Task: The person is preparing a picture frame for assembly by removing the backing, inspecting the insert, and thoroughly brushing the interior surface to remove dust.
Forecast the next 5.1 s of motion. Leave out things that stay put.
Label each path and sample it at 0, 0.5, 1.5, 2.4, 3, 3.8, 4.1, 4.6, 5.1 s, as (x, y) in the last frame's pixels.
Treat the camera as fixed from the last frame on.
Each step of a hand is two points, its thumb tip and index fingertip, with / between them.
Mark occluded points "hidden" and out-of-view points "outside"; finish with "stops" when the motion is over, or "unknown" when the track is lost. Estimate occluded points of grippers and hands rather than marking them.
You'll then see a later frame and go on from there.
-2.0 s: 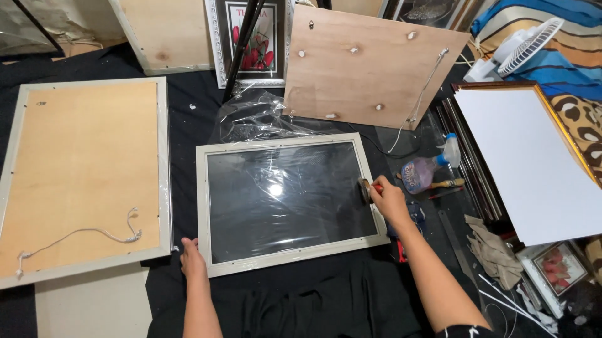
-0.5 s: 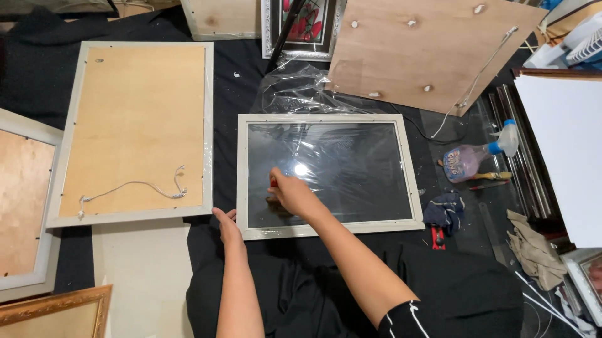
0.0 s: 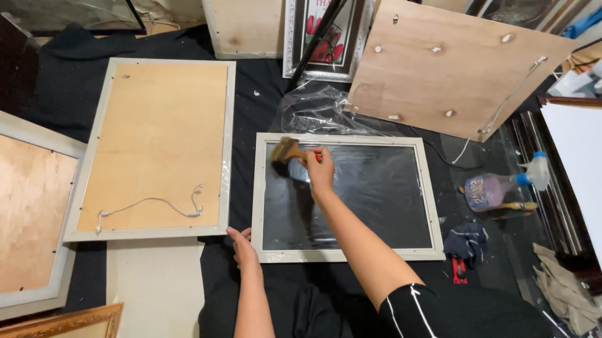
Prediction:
wide paintbrush with red-tipped handle: (296, 153) (285, 220) (354, 157) (419, 163) (429, 230) (356, 236) (343, 153) (298, 226) (279, 194)
right hand: (307, 153)/(308, 149) (295, 220)/(294, 218) (360, 162)/(360, 161) (421, 176)/(418, 169) (442, 227)/(437, 223) (362, 226)/(360, 225) (351, 154)/(351, 147) (304, 222)/(304, 220) (289, 206)/(284, 203)

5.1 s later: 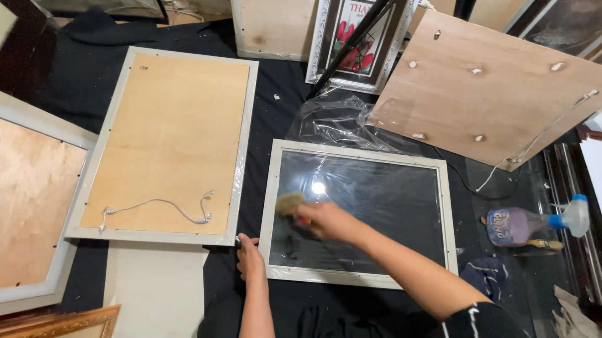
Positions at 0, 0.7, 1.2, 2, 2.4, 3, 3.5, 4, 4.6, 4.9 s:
wide paintbrush with red-tipped handle: (294, 209) (292, 158) (297, 275) (404, 241) (387, 222) (304, 195) (365, 170) (448, 173) (434, 246) (292, 257)
left hand: (237, 236)/(261, 240) (235, 235)/(261, 240) (235, 236)/(262, 241) (262, 231)/(255, 233) (264, 232)/(257, 235) (264, 231)/(261, 235) (262, 233)/(258, 237) (262, 231)/(258, 235) (261, 232)/(258, 235) (249, 228)/(254, 232)
right hand: (303, 223)/(299, 219) (295, 166)/(298, 163) (300, 279)/(300, 275) (415, 241)/(414, 236) (402, 219)/(403, 215) (314, 189)/(315, 186) (381, 167)/(384, 167) (447, 178)/(450, 175) (431, 246)/(437, 243) (297, 259)/(301, 255)

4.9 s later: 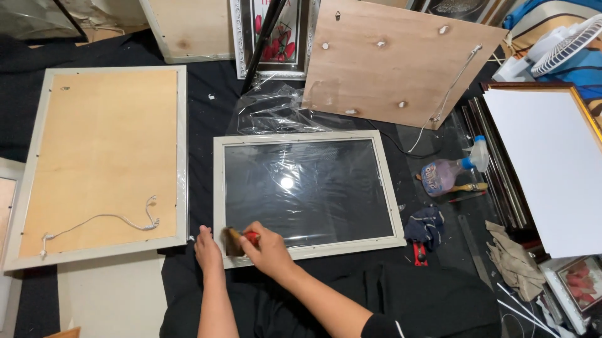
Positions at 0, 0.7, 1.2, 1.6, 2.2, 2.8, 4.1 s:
wide paintbrush with red-tipped handle: (241, 240) (353, 187) (279, 172) (355, 144) (225, 150) (252, 253) (420, 195)
left hand: (201, 224)/(209, 228) (214, 220)/(215, 224) (209, 224)/(213, 224) (210, 223)/(213, 224) (206, 224)/(214, 223) (198, 226)/(212, 223) (235, 236)/(225, 233)
right hand: (246, 241)/(250, 236) (348, 189)/(351, 185) (289, 166)/(290, 164) (344, 151)/(346, 149) (228, 166)/(225, 163) (263, 257)/(260, 252) (419, 206)/(417, 200)

